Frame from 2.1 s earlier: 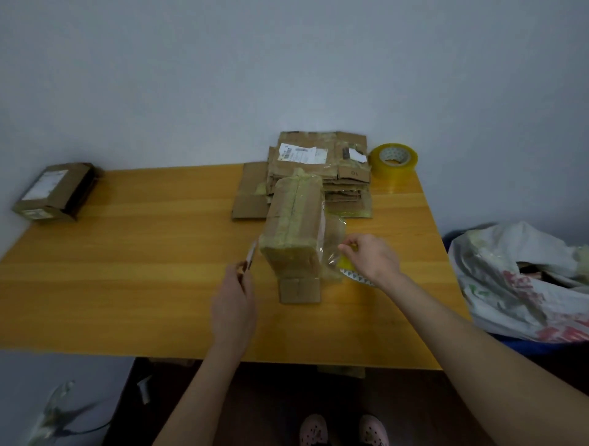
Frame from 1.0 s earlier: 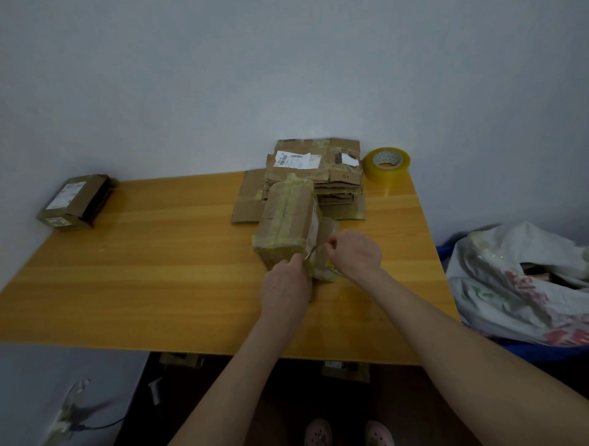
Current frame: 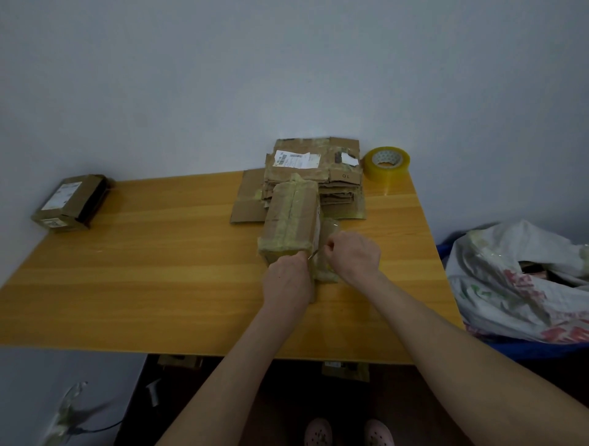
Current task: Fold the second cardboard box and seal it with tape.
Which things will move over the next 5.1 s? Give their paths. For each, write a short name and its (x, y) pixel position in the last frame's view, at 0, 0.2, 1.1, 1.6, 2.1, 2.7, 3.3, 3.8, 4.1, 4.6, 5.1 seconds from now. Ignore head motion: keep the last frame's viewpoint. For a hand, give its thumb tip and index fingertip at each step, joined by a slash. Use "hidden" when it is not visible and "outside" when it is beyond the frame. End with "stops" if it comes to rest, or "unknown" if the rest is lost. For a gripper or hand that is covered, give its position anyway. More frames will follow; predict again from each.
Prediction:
taped cardboard box: (292, 226) (292, 226) (292, 226) (292, 226) (289, 222) (291, 225) (291, 225) (291, 225) (285, 224) (288, 229) (311, 233)
thin yellow tape roll: hidden hidden (350, 274) (342, 266) (350, 253) (369, 252) (377, 240) (390, 261) (382, 250) stops
slim metal utility knife: (310, 258) (312, 259) (301, 277) (254, 282) (250, 277) stops
left hand: (298, 263)/(303, 262) (297, 263)/(304, 266) (291, 280)/(293, 280) (244, 278)/(251, 272) (313, 256)/(320, 239) (353, 229)/(350, 220) (353, 221)/(354, 222) (274, 223)/(277, 216) (258, 239)/(255, 226) (291, 255)/(262, 228) (299, 245)/(281, 231)
right hand: (331, 240)/(331, 248) (329, 245)/(328, 252) (336, 243)/(337, 254) (330, 242)/(328, 247) (343, 246)/(341, 249) (359, 229)/(354, 226) (359, 236)/(375, 198) (375, 272)/(362, 243) (302, 248)/(312, 225) (296, 256)/(322, 223) (332, 255)/(346, 248)

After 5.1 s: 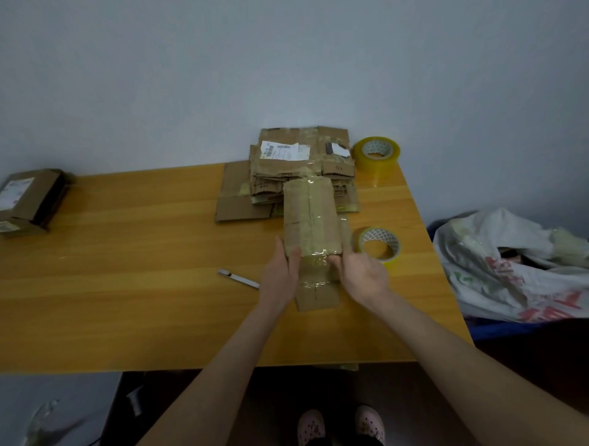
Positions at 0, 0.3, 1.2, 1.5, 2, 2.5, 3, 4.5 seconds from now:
taped cardboard box: (312, 233) (313, 226) (316, 216) (309, 218) (329, 242) (318, 216) (321, 219) (330, 223)
thin yellow tape roll: (378, 248) (378, 248) (378, 248) (378, 248) (378, 248) (378, 248) (378, 248) (381, 173)
left hand: (297, 246)/(275, 231) (316, 244)/(288, 223) (289, 240)/(302, 183) (327, 238)/(297, 226) (344, 273)/(300, 220) (332, 246)/(326, 223) (324, 252)/(327, 246) (320, 255)/(325, 228)
right hand: (332, 254)/(344, 246) (334, 265)/(346, 224) (322, 209)/(326, 194) (332, 201)/(337, 192) (339, 228)/(353, 223) (328, 211)/(342, 205) (334, 211)/(343, 210) (399, 175)/(395, 170)

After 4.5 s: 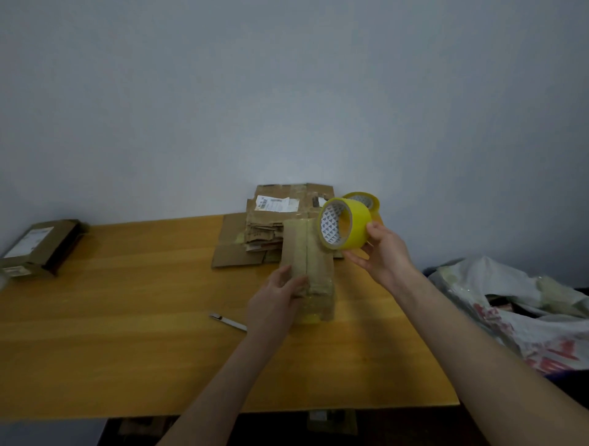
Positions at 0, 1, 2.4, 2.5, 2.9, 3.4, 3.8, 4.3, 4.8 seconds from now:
taped cardboard box: (308, 266) (312, 283) stops
thin yellow tape roll: (344, 223) (351, 242) (372, 285) (387, 303) (402, 339) (392, 329) (383, 327) (356, 306) (346, 309)
left hand: (300, 295)/(305, 271) (316, 302)/(311, 274) (291, 254)/(297, 257) (292, 257)/(298, 261) (278, 292)/(288, 297) (255, 310)/(262, 313) (259, 312)/(264, 314) (274, 302)/(279, 303) (261, 305)/(265, 295)
right hand: (365, 225)/(360, 221) (360, 243)/(353, 238) (342, 265)/(353, 276) (349, 280)/(356, 286) (365, 306)/(381, 321) (364, 313)/(378, 321) (366, 309)/(366, 294) (345, 297)/(349, 285) (335, 299)/(340, 288)

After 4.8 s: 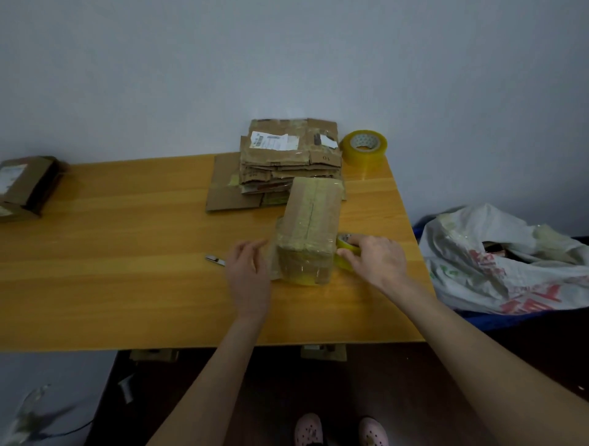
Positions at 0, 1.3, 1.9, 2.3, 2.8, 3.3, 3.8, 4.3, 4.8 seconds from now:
thin yellow tape roll: (351, 251) (354, 249) (349, 250) (346, 250) (361, 272) (371, 267) (375, 275) (377, 280) (374, 281)
slim metal utility knife: (219, 262) (219, 262) (239, 265) (238, 216) (327, 239) (324, 244) (331, 232) (353, 274) (348, 269)
left hand: (259, 247)/(263, 237) (295, 235)/(286, 218) (231, 262)/(232, 259) (231, 222)/(232, 222) (316, 245)/(309, 234) (313, 245)/(308, 238) (316, 237)/(313, 237) (333, 284)/(342, 255) (327, 280)/(338, 254)
right hand: (338, 242)/(342, 230) (340, 238)/(346, 233) (334, 240)/(343, 243) (333, 237)/(342, 238) (347, 266)/(358, 269) (356, 256)/(369, 250) (358, 250)/(355, 248) stops

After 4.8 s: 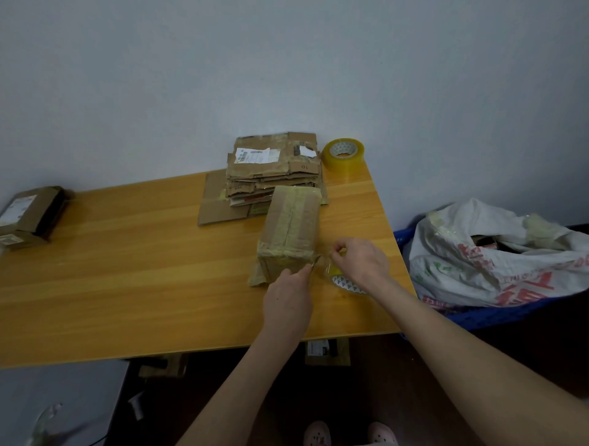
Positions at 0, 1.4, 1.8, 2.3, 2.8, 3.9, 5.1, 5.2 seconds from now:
taped cardboard box: (290, 234) (290, 234) (285, 223) (294, 230) (299, 240) (299, 240) (288, 227) (287, 227)
thin yellow tape roll: (348, 276) (314, 217) (299, 202) (325, 194) (335, 207) (345, 206) (329, 254) (329, 254)
slim metal utility knife: (313, 264) (239, 253) (235, 265) stops
left hand: (300, 276)/(310, 252) (232, 262)/(231, 248) (266, 217)/(259, 203) (286, 215)/(278, 196) (323, 184)/(314, 180) (327, 197)/(327, 195) (286, 252)/(265, 233) (288, 255)/(260, 233)
right hand: (332, 244)/(332, 248) (329, 209)/(331, 203) (317, 196)/(318, 190) (340, 184)/(338, 177) (338, 187)/(335, 188) (338, 196)/(340, 178) (296, 252)/(317, 226) (293, 255)/(318, 224)

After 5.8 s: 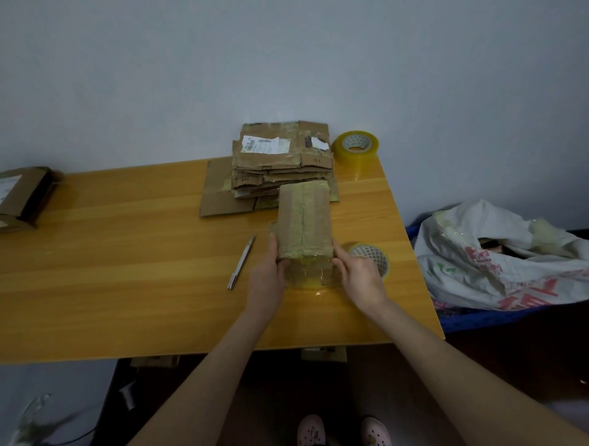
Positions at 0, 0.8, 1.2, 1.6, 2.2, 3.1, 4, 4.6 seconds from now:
taped cardboard box: (306, 233) (306, 235) (307, 235) (310, 233) (270, 161) (178, 142) (62, 175) outside
left hand: (283, 260)/(268, 230) (293, 253)/(272, 234) (293, 257)/(285, 236) (281, 222)/(285, 230) (256, 159)/(245, 137) (163, 147)/(145, 122) (53, 198)/(47, 181) outside
right hand: (336, 259)/(334, 236) (324, 248)/(337, 220) (324, 256)/(336, 221) (328, 223)/(345, 223) (296, 141)/(311, 154) (198, 128)/(212, 122) (90, 201)/(107, 196) outside

